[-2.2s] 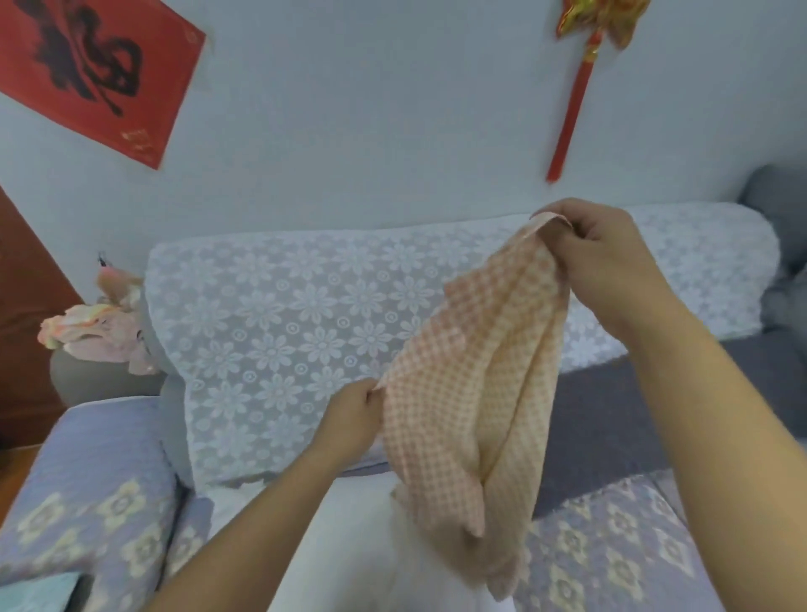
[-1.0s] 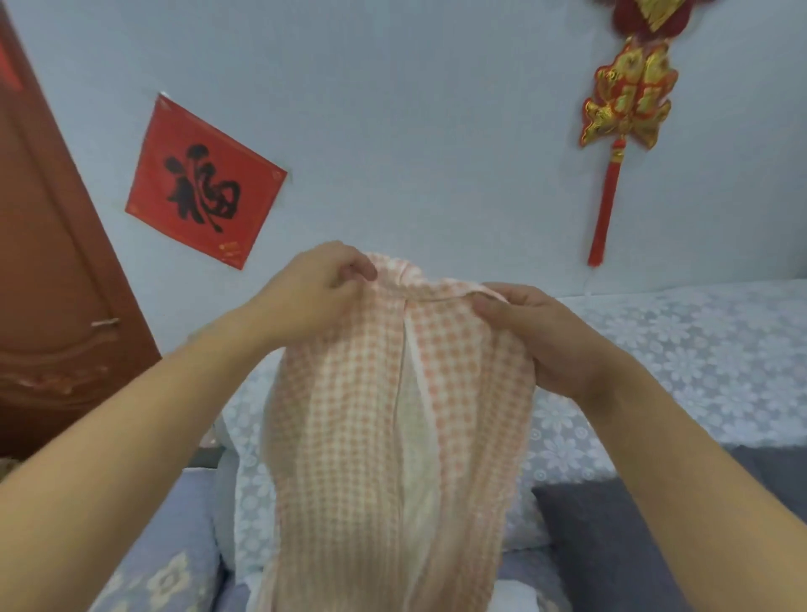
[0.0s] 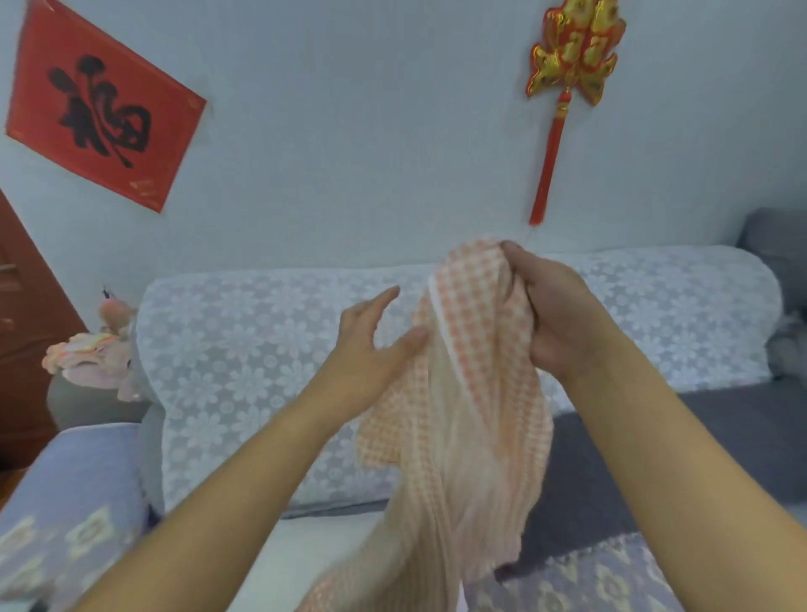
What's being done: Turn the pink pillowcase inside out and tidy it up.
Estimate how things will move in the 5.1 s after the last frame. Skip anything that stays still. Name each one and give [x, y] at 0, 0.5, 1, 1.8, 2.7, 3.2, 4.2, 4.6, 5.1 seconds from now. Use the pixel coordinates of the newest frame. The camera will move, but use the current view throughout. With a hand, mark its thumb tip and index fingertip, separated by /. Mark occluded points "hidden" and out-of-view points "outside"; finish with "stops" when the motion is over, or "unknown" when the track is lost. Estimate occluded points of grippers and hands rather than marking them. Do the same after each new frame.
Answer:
pink checkered pillowcase: [460, 423] [483, 429] [358, 510] outside outside outside outside outside outside
left hand: [426, 327]/[401, 285] [319, 471]/[326, 477] [295, 444]/[281, 408] [318, 422]/[346, 426] [794, 384]/outside outside outside outside outside
right hand: [504, 246]/[465, 258] [648, 276]/[638, 273] [423, 392]/[406, 405] [552, 572]/[575, 534] [791, 503]/[747, 437] outside outside outside outside

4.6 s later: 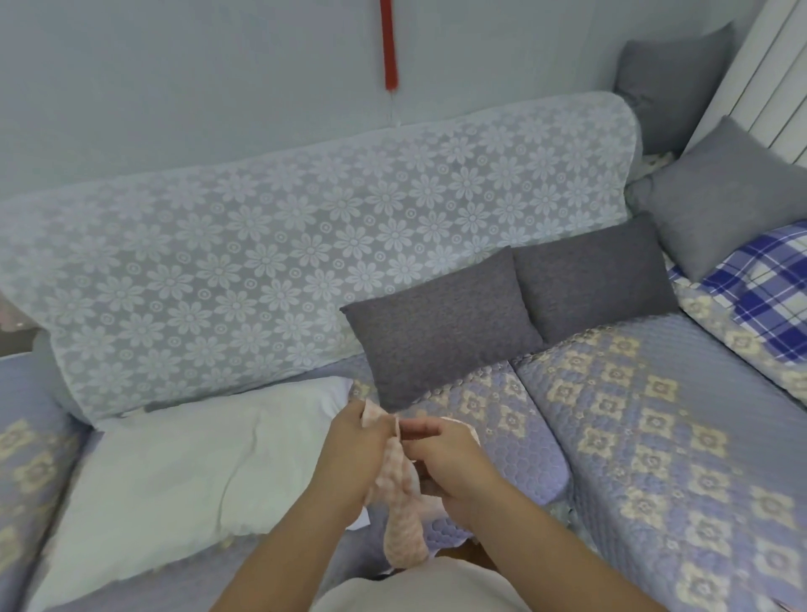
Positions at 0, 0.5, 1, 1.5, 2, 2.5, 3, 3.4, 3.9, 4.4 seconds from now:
pink checkered pillowcase: [400, 490] [378, 470] [384, 475] [387, 471] [414, 452] [459, 235] [473, 178] [459, 170] [466, 187] [386, 95]
left hand: [386, 419]/[392, 415] [359, 385]/[361, 394] [364, 379]/[364, 393] [376, 381]/[382, 390] [407, 326]/[407, 342] outside outside outside outside outside
right hand: [398, 450]/[391, 426] [413, 424]/[396, 411] [386, 411]/[393, 433] [399, 397]/[396, 434] [408, 388]/[395, 391] [505, 6]/[543, 48] outside/[515, 8] outside outside [518, 313]/[504, 325]

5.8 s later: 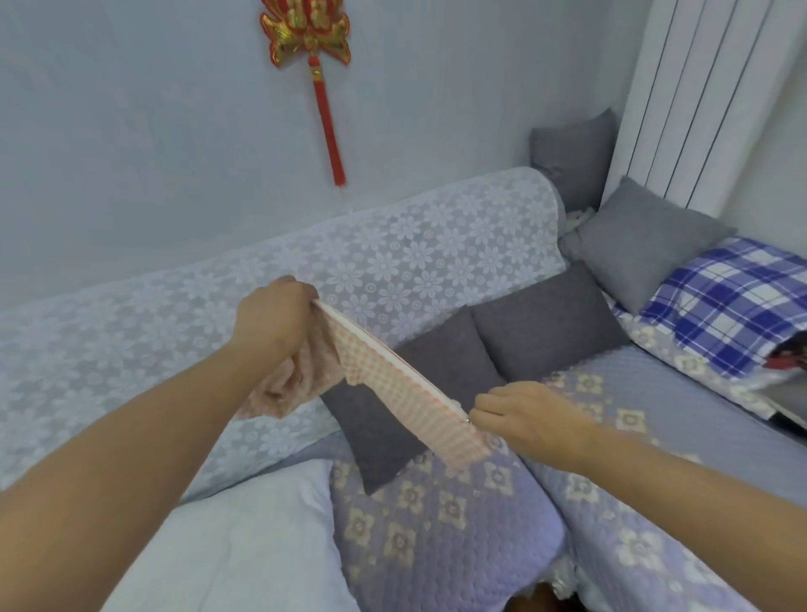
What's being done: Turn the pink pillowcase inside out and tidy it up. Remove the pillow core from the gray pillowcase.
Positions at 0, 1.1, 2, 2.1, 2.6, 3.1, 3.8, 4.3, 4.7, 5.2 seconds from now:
pink checkered pillowcase: [372, 376] [505, 497] [679, 479] stops
gray zippered pillowcase: [435, 366] [435, 366] [435, 366] [435, 366] [409, 333] [352, 364] [121, 339] outside outside [78, 471]
left hand: [292, 304]/[311, 306] [439, 377]/[449, 375] [436, 398]/[437, 394] [409, 406]/[409, 398] [383, 463]/[383, 464] [299, 428]/[301, 417] [176, 439]/[179, 471] [229, 337]/[229, 344] [236, 375]/[233, 379] [153, 501]/[147, 502]
right hand: [502, 411]/[488, 423] [510, 390]/[509, 379] [501, 375]/[501, 379] [460, 360]/[458, 354] [434, 390]/[428, 376] [446, 414]/[441, 400] [317, 350]/[315, 346] [299, 322]/[305, 306] [274, 318]/[270, 326] [377, 412]/[375, 422]

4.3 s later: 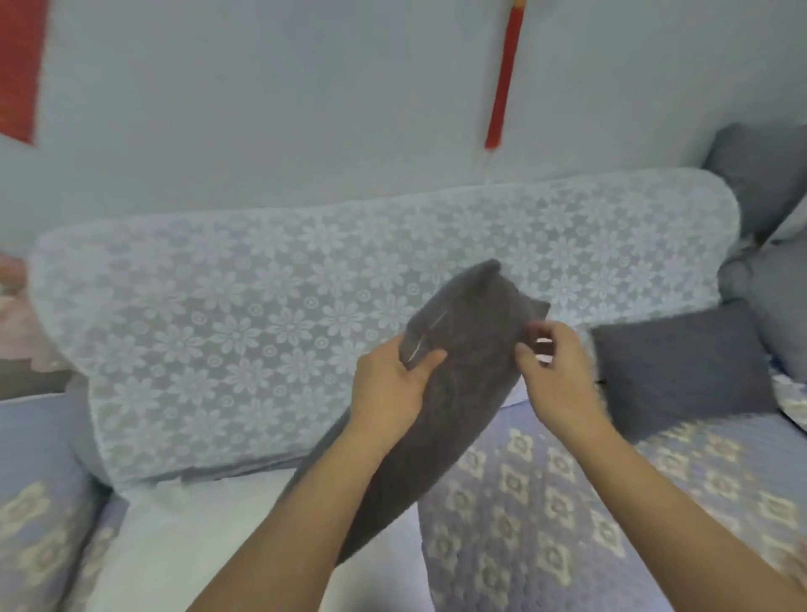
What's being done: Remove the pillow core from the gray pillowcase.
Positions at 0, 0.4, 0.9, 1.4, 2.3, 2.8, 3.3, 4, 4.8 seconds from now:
gray zippered pillowcase: [435, 397] [356, 485] [405, 547] [410, 565] [409, 577] [423, 565] [420, 568] [427, 567] [390, 535]
left hand: [437, 345]/[436, 355] [447, 401]/[428, 399] [274, 496]/[260, 489] [305, 509]/[318, 498] [365, 466]/[367, 492] [368, 449]/[376, 466] [374, 453]/[386, 471] [345, 491]/[352, 508] [401, 549]/[403, 527]
right hand: [521, 342]/[526, 320] [502, 334]/[491, 342] [557, 463]/[548, 471] [427, 514]/[416, 508] [385, 485]/[387, 499] [382, 467]/[384, 482] [385, 472]/[388, 473] [485, 488]/[485, 497] [421, 496]/[420, 510]

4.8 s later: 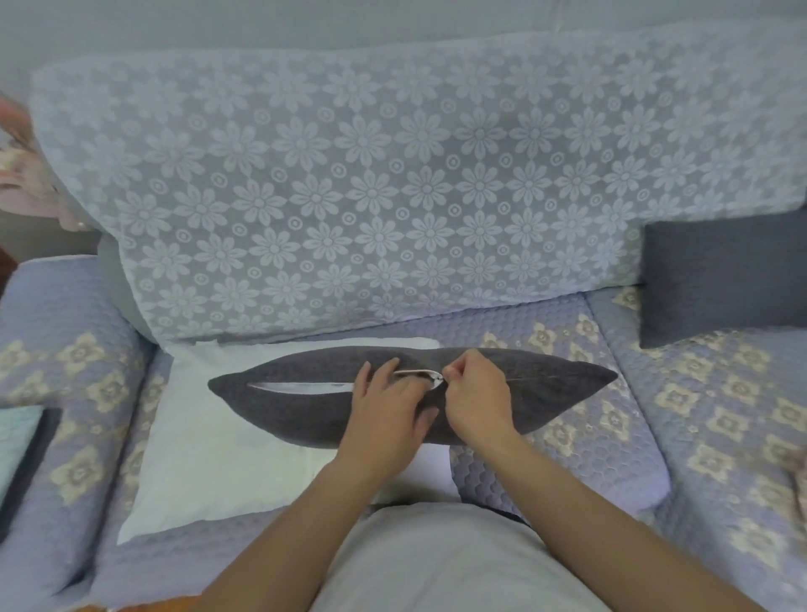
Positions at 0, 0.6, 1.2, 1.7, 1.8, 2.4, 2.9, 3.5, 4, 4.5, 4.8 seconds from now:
gray zippered pillowcase: [416, 397] [410, 405] [444, 410] [351, 423] [341, 429] [372, 450] [363, 429] [464, 428] [381, 426] [388, 430] [398, 440]
white pillow core with red piping: [315, 387] [325, 398] [461, 370] [416, 389] [386, 399] [458, 412] [459, 398] [451, 396] [480, 402] [487, 394] [493, 397]
left hand: [431, 405]/[433, 388] [425, 396]/[425, 418] [430, 395]/[430, 407] [444, 448]/[439, 454] [426, 458]/[430, 462] [321, 405]/[304, 361] [302, 366]/[299, 358] [309, 351]/[312, 352] [341, 371]/[340, 351] [361, 392]/[365, 359] [372, 399]/[378, 370]
right hand: [454, 362]/[452, 374] [447, 379]/[451, 385] [607, 378]/[605, 380] [451, 375]/[444, 371] [408, 386]/[394, 381] [359, 386]/[344, 340] [368, 406]/[351, 373] [346, 397]/[340, 401] [367, 366]/[377, 362] [398, 412]/[401, 395] [413, 398]/[420, 373]

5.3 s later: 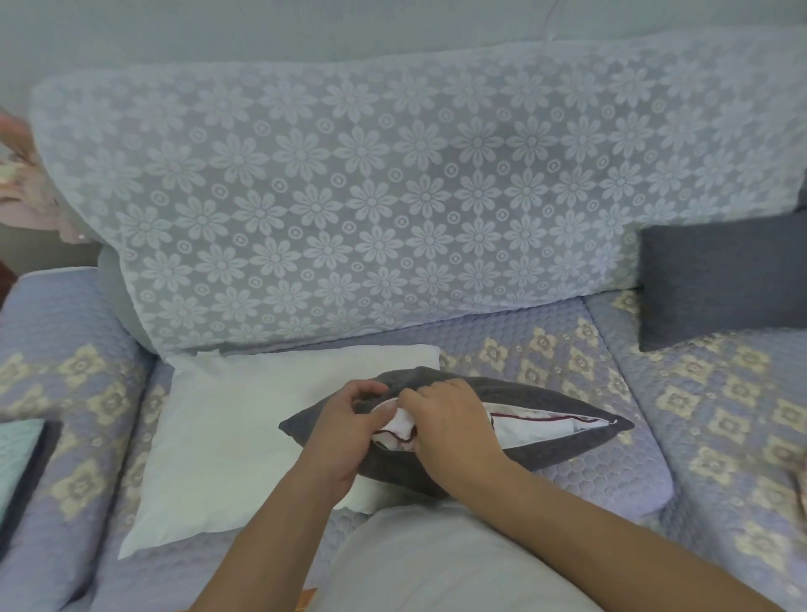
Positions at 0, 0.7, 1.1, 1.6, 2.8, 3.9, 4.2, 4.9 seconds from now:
gray zippered pillowcase: [406, 469] [420, 453] [419, 459] [459, 464] [451, 458] [470, 399] [395, 379] [352, 404]
white pillow core with red piping: [504, 427] [465, 402] [464, 416] [522, 409] [565, 414] [694, 273] [613, 283] [490, 372]
left hand: [393, 407]/[388, 392] [351, 364]/[354, 365] [383, 394]/[381, 374] [407, 393]/[398, 394] [392, 393]/[389, 395] [423, 362]/[418, 367] [332, 313]/[334, 323] [339, 356]/[337, 340]
right hand: [408, 433]/[414, 427] [509, 368]/[481, 350] [512, 390]/[474, 364] [615, 381]/[592, 336] [550, 382]/[568, 369] outside outside [456, 386]/[439, 359]

